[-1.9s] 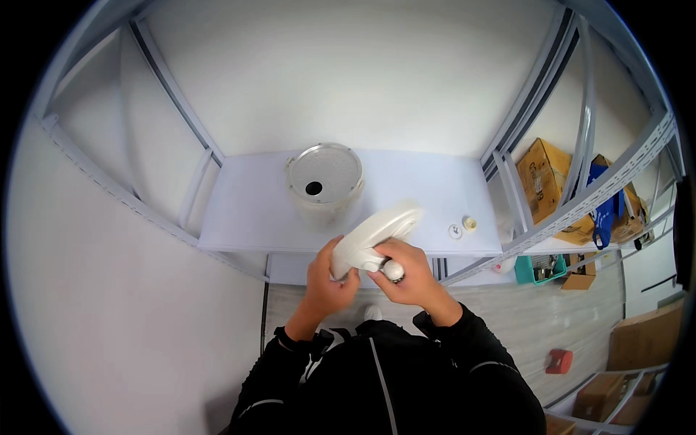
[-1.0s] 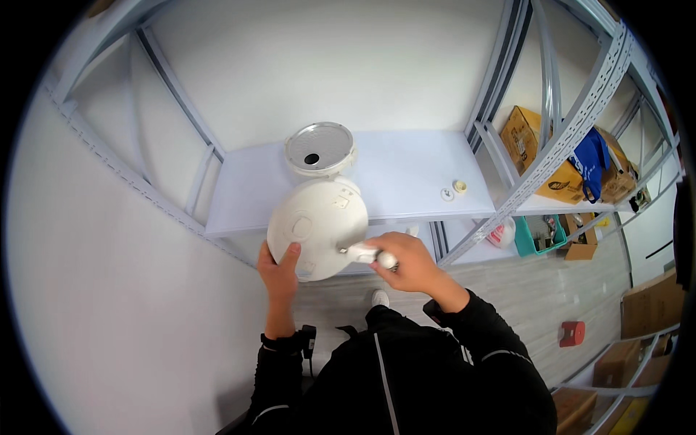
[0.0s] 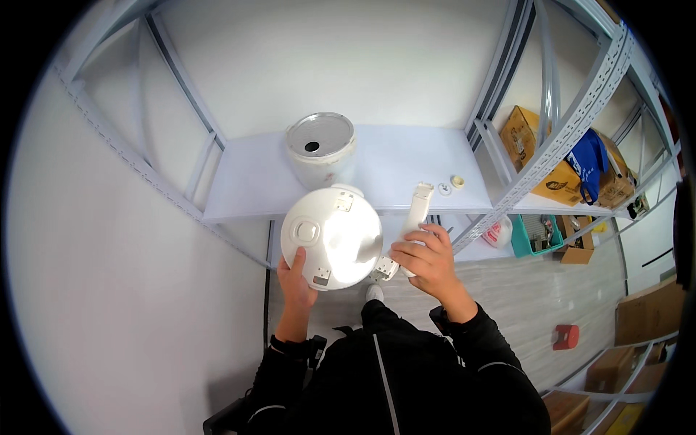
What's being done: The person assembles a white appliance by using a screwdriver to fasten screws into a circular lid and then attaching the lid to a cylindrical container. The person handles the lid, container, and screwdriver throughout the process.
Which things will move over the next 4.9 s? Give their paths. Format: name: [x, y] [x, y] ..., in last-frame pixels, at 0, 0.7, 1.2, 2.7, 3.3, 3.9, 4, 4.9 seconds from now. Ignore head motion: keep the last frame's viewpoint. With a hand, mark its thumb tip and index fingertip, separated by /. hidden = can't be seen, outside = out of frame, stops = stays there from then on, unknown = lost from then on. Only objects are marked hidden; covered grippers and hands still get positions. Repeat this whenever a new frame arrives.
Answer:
round white lid: [332, 238] [341, 236] [343, 238] [366, 237] [353, 238] [348, 256] [350, 256] [342, 255]
white plastic lid handle: [410, 229] [371, 273] [376, 247] [387, 242] [367, 234] [349, 255] [351, 254] [356, 269]
red, black and white screwdriver: [408, 269] hidden hidden [366, 277] [362, 280] [408, 237] [408, 235] [401, 258]
left hand: [301, 248]/[300, 237] [323, 249]/[314, 250] [323, 249]/[320, 244] [336, 245]/[336, 233] [323, 252]/[317, 243] [312, 258]/[308, 242] [319, 265]/[306, 241] [345, 289]/[299, 237]
right hand: [404, 260]/[393, 254] [383, 281]/[359, 278] [377, 273]/[357, 270] [370, 282]/[361, 266] [361, 282]/[353, 271] [381, 238]/[395, 240] [380, 235]/[394, 237] [369, 267]/[379, 249]

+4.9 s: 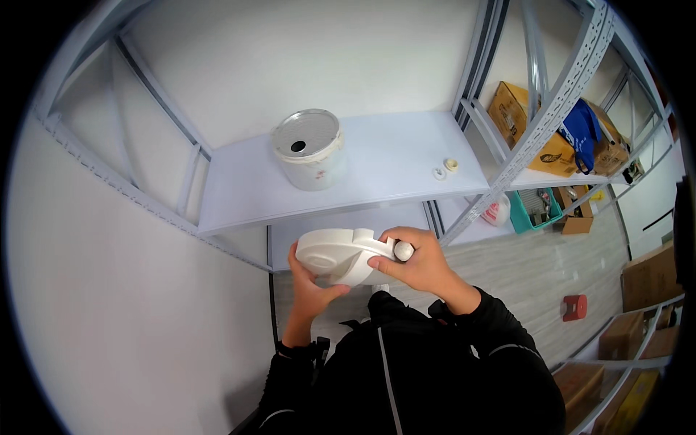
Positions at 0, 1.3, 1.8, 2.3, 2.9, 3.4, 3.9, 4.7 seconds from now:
round white lid: [343, 253] [392, 193] [392, 174] [391, 169] [393, 161] stops
red, black and white screwdriver: [402, 251] [471, 203] [481, 165] [482, 160] [492, 171] [495, 174] [492, 175] [489, 171]
left hand: [349, 287]/[297, 239] [385, 214]/[378, 195] [391, 193]/[378, 181] [389, 186]/[362, 179] [432, 178]/[430, 176] [430, 178]/[428, 180] [430, 181]/[429, 180] [425, 164]/[424, 161]
right hand: [371, 263]/[379, 244] [461, 203]/[459, 194] [468, 165]/[467, 158] [471, 162]/[469, 153] [481, 172]/[481, 163] [484, 174]/[484, 166] [482, 176]/[482, 168] [478, 172]/[477, 163]

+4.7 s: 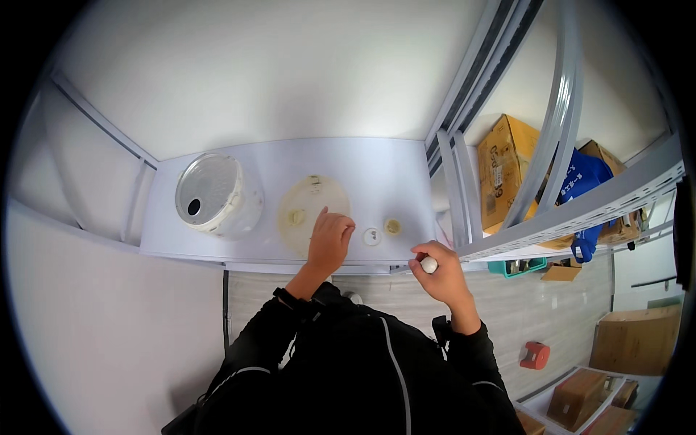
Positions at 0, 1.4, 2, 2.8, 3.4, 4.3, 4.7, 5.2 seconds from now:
red, black and white screwdriver: [427, 264] [375, 248] [377, 247] [377, 246] [377, 245] [351, 250] stops
left hand: [352, 228]/[351, 225] [320, 244]/[320, 240] [320, 243]/[321, 231] [320, 244]/[322, 240] [321, 243]/[322, 238] [322, 237]/[323, 233] [318, 242]/[322, 237] [320, 243]/[321, 239]
right hand: [412, 262]/[414, 251] [360, 250]/[359, 239] [362, 250]/[362, 240] [362, 248]/[362, 237] [363, 246]/[363, 235] [351, 259]/[342, 236] [347, 258]/[341, 241] [346, 259]/[340, 242]

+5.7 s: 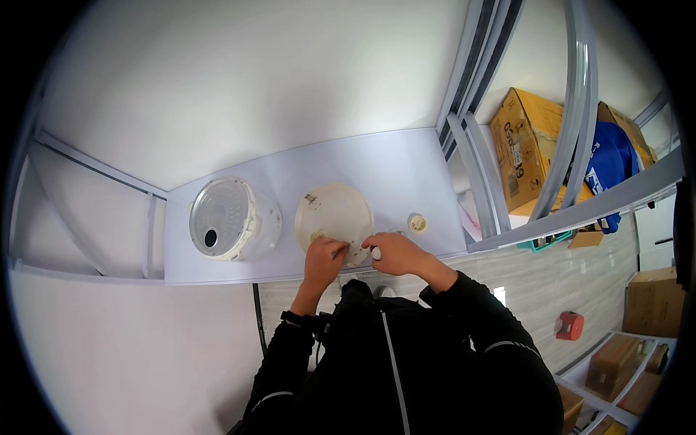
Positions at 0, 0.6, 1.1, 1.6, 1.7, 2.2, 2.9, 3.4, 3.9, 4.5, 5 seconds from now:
red, black and white screwdriver: [375, 252] [377, 255] [402, 241] [379, 243] [381, 242] [379, 239] [375, 236] [378, 235] [382, 235] [379, 237] [371, 239]
left hand: [344, 250]/[346, 246] [348, 250]/[347, 245] [359, 252]/[353, 243] [365, 246]/[360, 234] stops
right hand: [374, 262]/[365, 248] [374, 264]/[366, 249] [392, 233]/[395, 227] [374, 250]/[381, 235] [376, 247]/[382, 235] [374, 242]/[381, 231] [370, 249]/[376, 224] [379, 238]/[386, 216] [383, 235]/[388, 211] [378, 244]/[385, 215] [367, 246]/[373, 218]

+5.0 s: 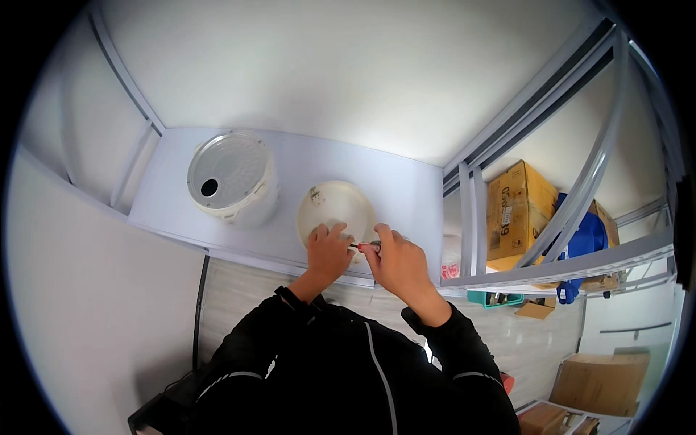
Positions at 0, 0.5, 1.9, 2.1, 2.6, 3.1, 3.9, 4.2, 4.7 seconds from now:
red, black and white screwdriver: [370, 247] [365, 244] [444, 261] [466, 278] [469, 285] [468, 281] [463, 275] [465, 276] [437, 265]
left hand: [350, 252]/[350, 241] [346, 253]/[349, 245] [357, 242]/[358, 232] [372, 246]/[375, 242] [376, 248]/[373, 246] [370, 246]/[371, 247] [379, 251]/[377, 250] [384, 250]/[385, 244] [346, 234]/[348, 230]
right hand: [363, 252]/[378, 228] [360, 245]/[379, 219] [442, 263]/[459, 257] [462, 282]/[479, 274] [464, 290]/[484, 279] [463, 287]/[483, 277] [458, 281]/[478, 274] [460, 282]/[480, 275] [432, 270]/[451, 262]

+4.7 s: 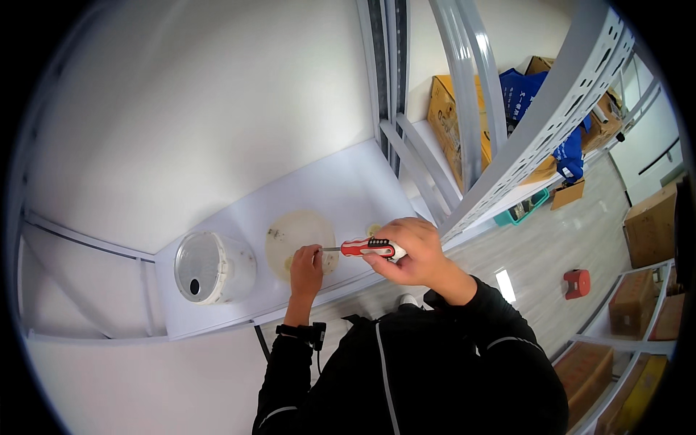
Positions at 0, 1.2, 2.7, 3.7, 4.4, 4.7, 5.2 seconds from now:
red, black and white screwdriver: [367, 248] [364, 245] [338, 254] [334, 259] [329, 256] [325, 259] [327, 263]
left hand: [319, 252]/[319, 248] [322, 256]/[323, 252] [328, 258]/[328, 252] [331, 258]/[331, 253] [337, 260]/[335, 253] stops
right hand: [367, 254]/[377, 238] [363, 251]/[376, 235] [339, 263]/[340, 248] [341, 268]/[330, 256] [332, 258]/[332, 235] [335, 260]/[341, 242] [333, 261]/[345, 248]

